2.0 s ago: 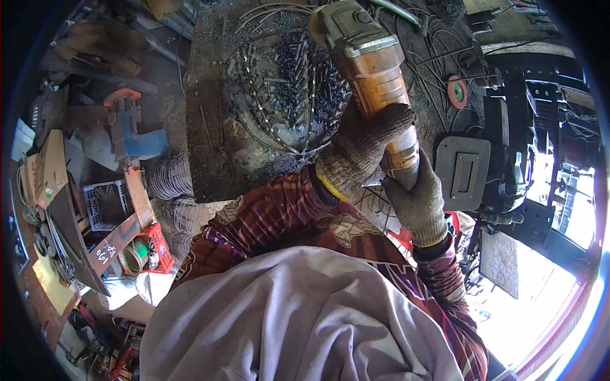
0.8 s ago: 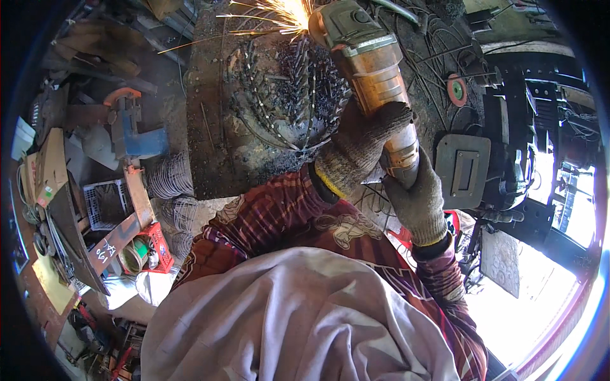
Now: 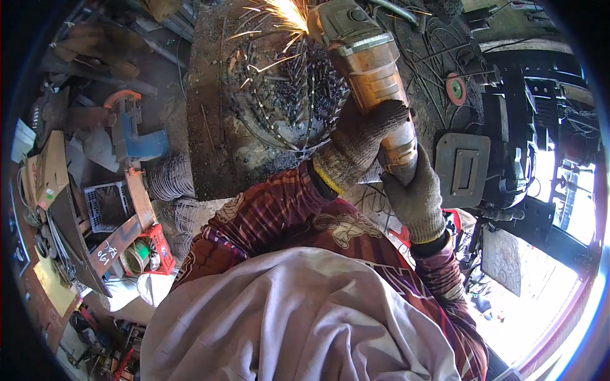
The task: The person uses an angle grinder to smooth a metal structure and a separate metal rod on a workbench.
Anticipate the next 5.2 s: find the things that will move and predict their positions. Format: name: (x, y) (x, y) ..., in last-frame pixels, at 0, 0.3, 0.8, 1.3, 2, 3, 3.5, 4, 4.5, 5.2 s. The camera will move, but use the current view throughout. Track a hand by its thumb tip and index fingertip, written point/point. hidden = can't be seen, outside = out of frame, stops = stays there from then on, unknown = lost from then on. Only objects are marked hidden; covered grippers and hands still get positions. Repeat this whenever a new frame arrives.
orange angle grinder: (373, 79) (399, 85) (429, 136) (434, 158) (438, 165) (442, 203) (443, 205) (443, 211) (449, 195) (442, 144)
thin metal rod bent into a ring: hidden hidden (336, 72) (336, 72) (336, 72) (346, 66) (483, 110) (456, 155) (448, 165) (448, 165)
left hand: (397, 108)/(390, 87) (427, 126)/(416, 97) (439, 178)/(426, 146) (442, 193)/(443, 166) (412, 220)/(411, 188) (375, 78)/(357, 64) (413, 132)/(399, 129) (399, 153)/(389, 145) (412, 216)/(413, 186) (443, 193)/(436, 146)
right hand: (387, 172)/(406, 138) (392, 181)/(411, 150) (437, 209)/(436, 172) (412, 182)/(423, 157) (422, 179)/(432, 159) (425, 211)/(438, 193) (426, 212)/(442, 193) (425, 216)/(442, 199) (430, 210)/(447, 183) (395, 222)/(411, 185)

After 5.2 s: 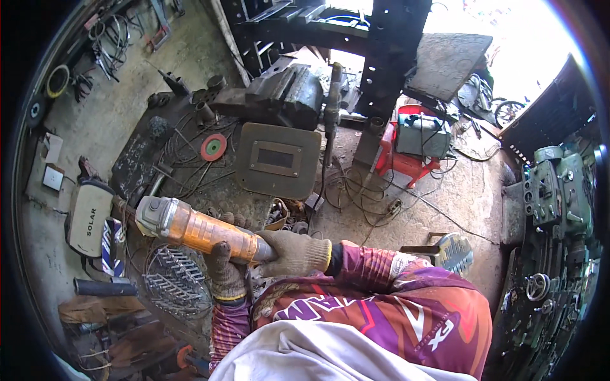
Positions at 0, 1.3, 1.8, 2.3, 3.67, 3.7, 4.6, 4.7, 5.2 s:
orange angle grinder: (198, 231) (222, 222) (225, 222) (226, 219) (262, 196) (265, 194) (286, 228) (285, 229) (271, 226)
thin metal rod bent into a ring: (189, 253) (189, 253) (189, 253) (189, 253) (189, 253) (189, 253) (203, 244) (201, 244) (200, 227)
left hand: (221, 247)/(216, 218) (245, 238)/(238, 220) (252, 233)/(247, 217) (252, 236)/(247, 218) (289, 243)/(279, 225) (275, 243)/(265, 228) (197, 256)/(195, 248) (195, 253)/(194, 247) (194, 235)/(189, 226)
right hand: (264, 275)/(251, 242) (270, 265)/(268, 239) (286, 267)/(277, 226) (287, 263)/(277, 233) (260, 224)/(256, 195) (264, 220)/(260, 192) (291, 251)/(285, 217) (289, 254)/(283, 218) (279, 255)/(273, 215)

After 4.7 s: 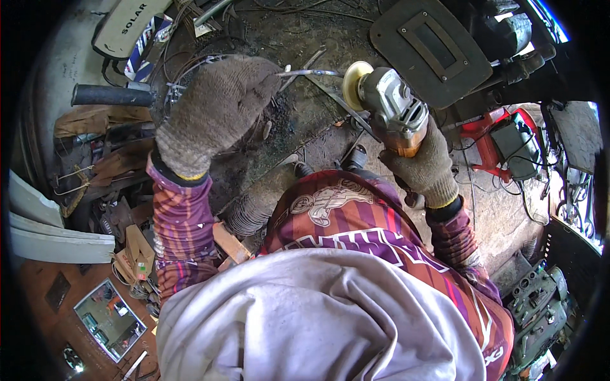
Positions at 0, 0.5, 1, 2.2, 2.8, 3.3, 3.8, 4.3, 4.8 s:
orange angle grinder: (398, 124) (388, 109) (383, 98) (391, 107) (385, 107) (385, 105) (371, 96) (391, 95) (392, 92)
thin metal rod bent into a ring: (305, 72) (319, 47) (323, 39) (321, 53) (331, 48) (343, 39) (339, 30) (352, 25) (350, 26)
left hand: (274, 81)/(273, 71) (290, 55)/(285, 41) (296, 46)/(293, 31) (294, 55)/(289, 40) (304, 51)/(298, 36) (317, 43)/(309, 31) (291, 27)/(302, 20) (315, 28)/(323, 20) (324, 26)/(319, 15)
right hand: (383, 154)/(403, 111) (373, 148)/(398, 99) (371, 133)/(395, 89) (384, 147)/(401, 103) (378, 142)/(406, 99) (379, 138)/(406, 98) (368, 133)/(400, 87) (377, 125)/(411, 87) (383, 125)/(412, 88)

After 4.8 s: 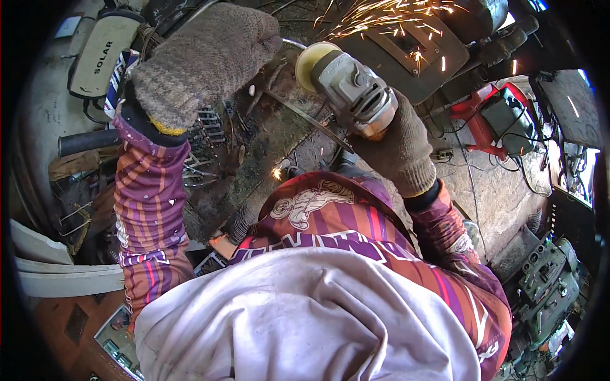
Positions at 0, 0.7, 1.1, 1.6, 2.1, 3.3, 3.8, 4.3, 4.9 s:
orange angle grinder: (357, 97) (355, 103) (358, 94) (358, 96) (359, 91) (359, 100) (366, 105) (361, 110) (357, 108)
thin metal rod bent into a ring: (292, 42) (293, 43) (292, 38) (296, 36) (293, 35) (285, 48) (282, 58) (270, 74) (264, 75)
left hand: (269, 46)/(264, 33) (265, 48)/(261, 31) (258, 46)/(262, 29) (272, 36)/(266, 26) (271, 37)/(266, 25) (255, 53)/(259, 38) (243, 63)/(256, 44) (239, 79)/(252, 59) (224, 78)/(247, 58)
right hand: (353, 133)/(378, 88) (351, 141)/(376, 93) (349, 130)/(376, 86) (348, 132)/(376, 87) (353, 129)/(379, 84) (354, 141)/(381, 92) (359, 148)/(383, 97) (367, 159)/(380, 103) (365, 159)/(377, 103)

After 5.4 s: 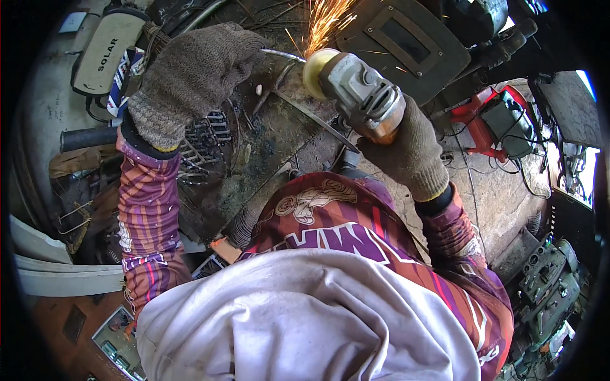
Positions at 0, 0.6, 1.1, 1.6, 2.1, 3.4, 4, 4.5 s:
orange angle grinder: (365, 99) (360, 95) (360, 94) (358, 100) (355, 96) (367, 109) (355, 122) (364, 116)
thin metal rod bent into a ring: (282, 54) (286, 44) (286, 42) (292, 41) (285, 44) (272, 87) (266, 101) (271, 95)
left hand: (235, 59)/(259, 41) (250, 52)/(260, 37) (255, 45)/(262, 30) (262, 46)/(265, 33) (257, 48)/(263, 35) (226, 90)/(249, 66) (230, 105)/(250, 78) (227, 98)/(252, 74)
right hand: (365, 141)/(382, 93) (356, 133)/(383, 84) (358, 131)/(386, 82) (352, 138)/(381, 87) (356, 136)/(381, 89) (371, 158)/(384, 105) (369, 172)/(375, 112) (369, 166)/(382, 110)

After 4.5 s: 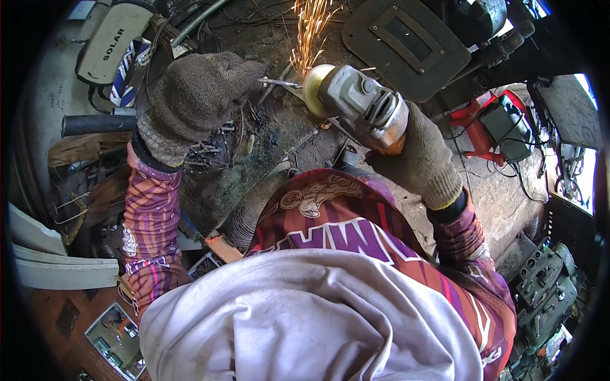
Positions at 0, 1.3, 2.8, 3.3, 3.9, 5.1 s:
orange angle grinder: (368, 109) (365, 86) (362, 84) (357, 81) (355, 80) (352, 79)
thin metal rod bent into a ring: (279, 83) (291, 39) (292, 36) (288, 35) stops
left hand: (236, 84)/(262, 61) (265, 34)/(271, 25) (262, 32)/(269, 26) (257, 32)/(263, 28) (263, 30)/(260, 32) (269, 24)/(267, 24)
right hand: (373, 157)/(386, 103) (356, 125)/(384, 78) (357, 119)/(382, 74) (354, 115)/(377, 74) (352, 115)/(378, 71) (348, 119)/(376, 68)

